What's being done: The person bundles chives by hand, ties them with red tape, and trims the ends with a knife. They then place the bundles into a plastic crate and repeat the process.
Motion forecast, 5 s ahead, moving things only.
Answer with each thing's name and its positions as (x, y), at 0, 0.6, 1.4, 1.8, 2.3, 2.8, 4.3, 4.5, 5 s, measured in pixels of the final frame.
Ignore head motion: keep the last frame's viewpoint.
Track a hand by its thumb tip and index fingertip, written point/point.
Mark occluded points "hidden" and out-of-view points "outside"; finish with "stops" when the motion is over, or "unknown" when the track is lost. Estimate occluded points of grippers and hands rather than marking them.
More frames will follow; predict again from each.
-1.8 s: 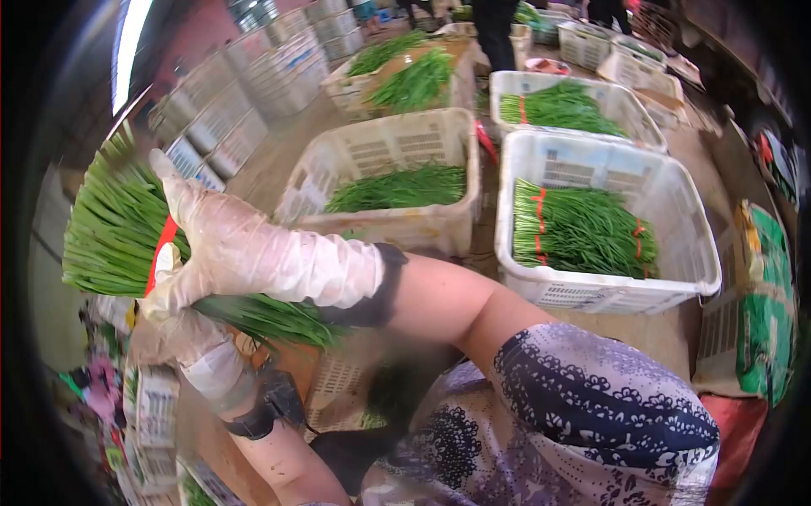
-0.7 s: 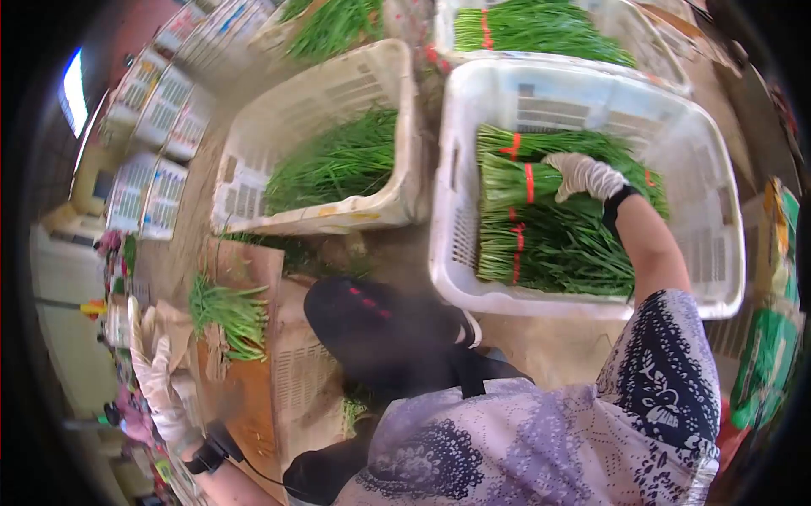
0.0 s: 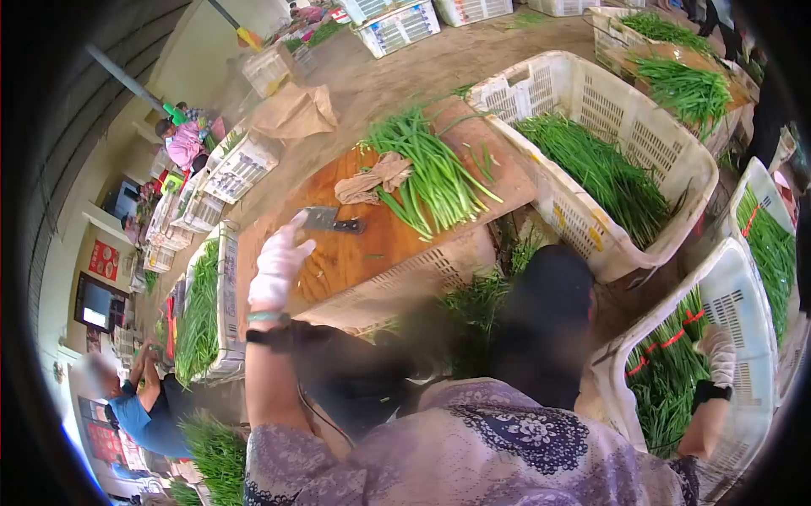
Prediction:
small bunch of chives: (428, 171) (428, 171) (421, 166) (386, 164) (347, 193) (354, 192) (398, 165) (398, 165) (413, 161)
single red tape strip: hidden hidden hidden hidden (355, 381) hidden (253, 296) (252, 293) (254, 284)
stack of red tape strips: hidden hidden (312, 309) (312, 309) (350, 379) (343, 387) stops
beige cloth rag: (373, 180) (375, 175) (337, 190) stops
left hand: (310, 246)/(300, 213) (350, 180)/(349, 166) (407, 189)/(388, 181) (253, 247)/(255, 226) (335, 396)/(338, 398) (374, 363)/(374, 363) (270, 288)/(251, 274) (259, 286)/(239, 271) (398, 157)/(410, 160)
right hand: (700, 351)/(708, 336) (476, 157)/(479, 147) (466, 140)/(464, 135) (365, 196)/(358, 187) (288, 242)/(292, 236) (282, 257)/(292, 248) (281, 283)/(278, 269) (373, 151)/(372, 150) (421, 160)/(457, 157)

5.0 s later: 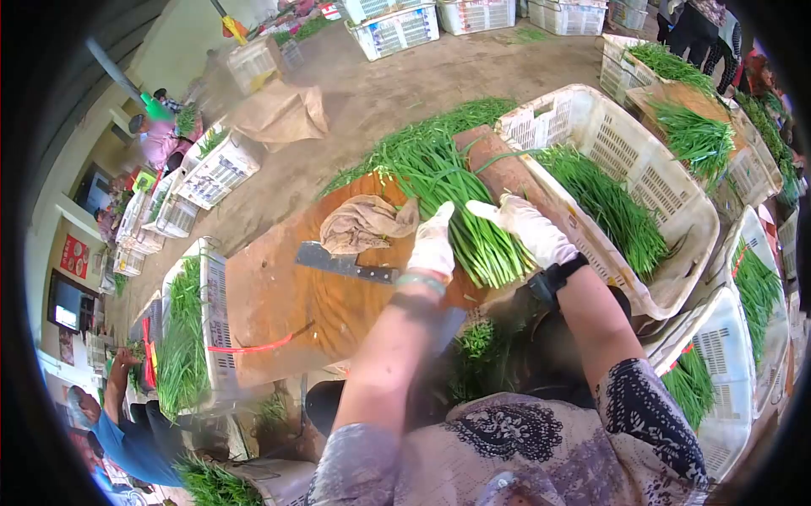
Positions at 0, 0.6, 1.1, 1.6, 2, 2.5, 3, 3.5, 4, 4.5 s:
small bunch of chives: (459, 209) (459, 107) (452, 146) (283, 208) (240, 273) (242, 335) (245, 329) (255, 323) (254, 317) (246, 326)
single red tape strip: (260, 348) (260, 348) (260, 348) (260, 348) (253, 354) (231, 355) (230, 356) (244, 358) (250, 347) (266, 346)
left hand: (447, 205)/(454, 205) (479, 121)/(474, 106) (477, 194)/(473, 160) (231, 290)/(225, 271) (260, 353)/(244, 341) (247, 360)/(246, 346) (267, 382)/(242, 345) (277, 372)/(244, 346) (279, 354)/(241, 341) (253, 350)/(245, 324)
right hand: (472, 211)/(501, 205) (457, 154)/(449, 127) (454, 225)/(442, 200) (257, 210)/(255, 202) (217, 271)/(222, 273) (232, 347)/(237, 344) (233, 347)/(246, 336) (275, 359)/(278, 344) (281, 338)/(281, 330) (252, 386)/(255, 380)

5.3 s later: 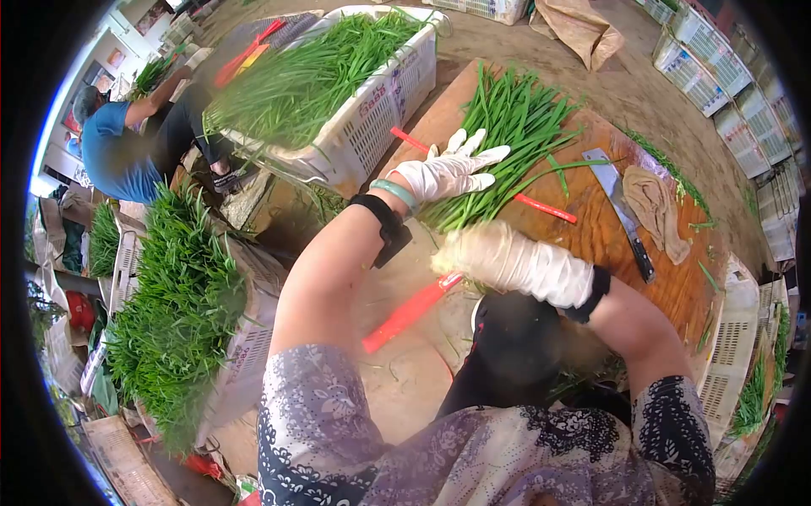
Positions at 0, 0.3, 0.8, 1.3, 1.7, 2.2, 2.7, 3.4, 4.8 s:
small bunch of chives: (496, 158) (493, 162) (508, 155) (511, 150) (511, 150) (507, 148) (506, 148) (620, 185) (620, 185)
single red tape strip: (517, 197) (517, 197) (517, 197) (516, 199) (451, 145) (451, 145) (451, 145) hidden hidden
cream plastic crate of loose chives: (731, 344) (731, 344) (731, 344) (731, 344) (731, 344) (731, 344) (731, 344) (700, 358) (704, 368)
right hand: (451, 268)/(453, 264) (509, 162)/(497, 123) (613, 235)/(618, 220) (583, 207)/(575, 209) (536, 182)/(538, 165) (504, 218)/(511, 213) (585, 371)/(581, 356) (709, 424)/(709, 427) (667, 402)/(674, 406)

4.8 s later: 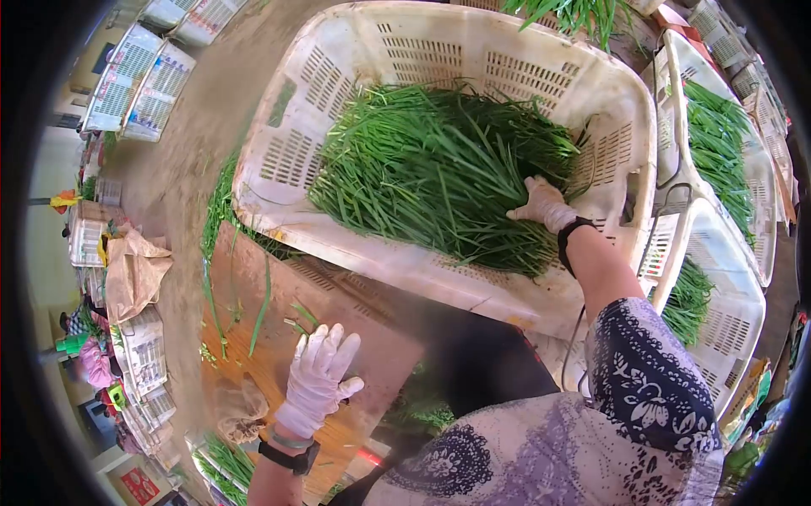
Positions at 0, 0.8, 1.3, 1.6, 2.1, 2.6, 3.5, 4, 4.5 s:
large bunch of chives: hidden hidden (469, 197) (480, 194) (482, 197) (453, 200) (574, 186) (186, 504) (259, 486)
left hand: (363, 381)/(353, 339) (357, 383)/(353, 339) (359, 385)/(355, 333) (436, 243)/(450, 235) (485, 225)/(468, 197) (486, 220)/(464, 220) (617, 205)/(559, 174) outside/(184, 496) (268, 483)/(271, 470)
right hand: (512, 218)/(529, 180) (505, 243)/(519, 184) (513, 229)/(515, 182) (512, 202)/(516, 204) (491, 217)/(488, 232) (472, 244)/(468, 250) (622, 242)/(588, 245) outside outside/(285, 496)

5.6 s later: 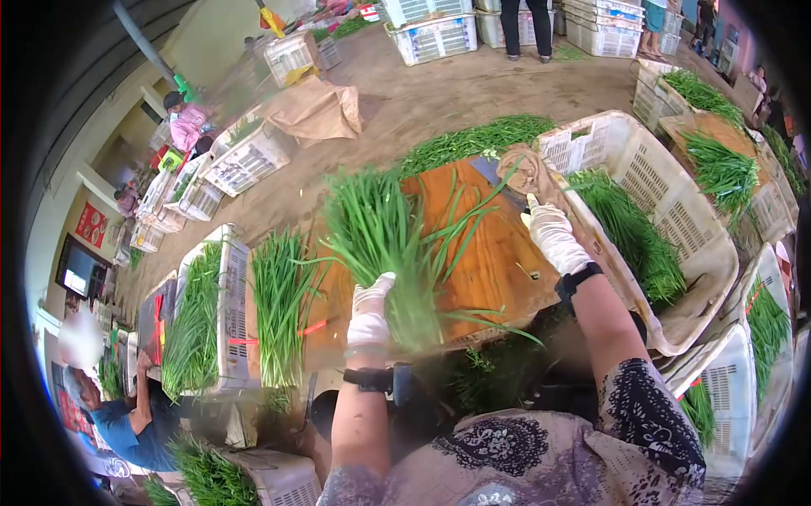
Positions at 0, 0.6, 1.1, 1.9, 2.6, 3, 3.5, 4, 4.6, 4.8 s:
large bunch of chives: (395, 259) (405, 258) (431, 258) (430, 266) (422, 256) (391, 208) (401, 199) (389, 236) (371, 242) (369, 247)
black-handled knife: (504, 183) (474, 208) stops
left hand: (391, 272)/(385, 271) (395, 265)/(381, 252) (385, 280)/(368, 269) (388, 300)/(384, 281) (407, 227)/(399, 238) (387, 176)/(380, 149) (426, 194)/(397, 133) (357, 174)/(365, 178) (328, 194)/(335, 192) (327, 195)/(333, 197)
right hand: (525, 216)/(533, 195) (399, 257)/(406, 243) (493, 226)/(481, 232) (484, 268)/(480, 261) (412, 234)/(427, 234) (379, 206)/(378, 175) (387, 226)/(383, 172) (389, 195)/(391, 154) (443, 318)/(430, 309) (491, 357)/(486, 359)

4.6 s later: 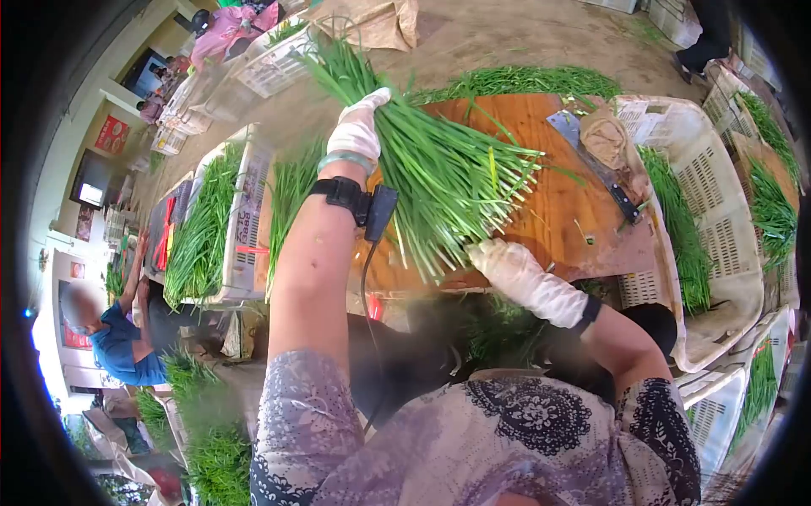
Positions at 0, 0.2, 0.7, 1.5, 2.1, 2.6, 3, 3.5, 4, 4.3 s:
large bunch of chives: (421, 158) (417, 163) (420, 160) (423, 160) (420, 161) (421, 160) (419, 155) (421, 162) (409, 177) (405, 179)
left hand: (380, 94)/(388, 94) (378, 95)/(383, 99) (381, 97)/(383, 101) (376, 108)/(386, 100) (379, 103)/(383, 103) (379, 104)/(384, 99) (380, 100)/(384, 102) (382, 99)/(389, 102) (367, 116)/(375, 121) (365, 117)/(372, 121)
right hand: (486, 261)/(473, 248) (532, 320)/(524, 321) (535, 247)/(532, 246) (560, 257)/(562, 251) (520, 199)/(517, 193) (482, 239)/(487, 236) (572, 84)/(562, 64) (503, 152)/(499, 155) (563, 185)/(569, 171) (536, 254)/(538, 245)

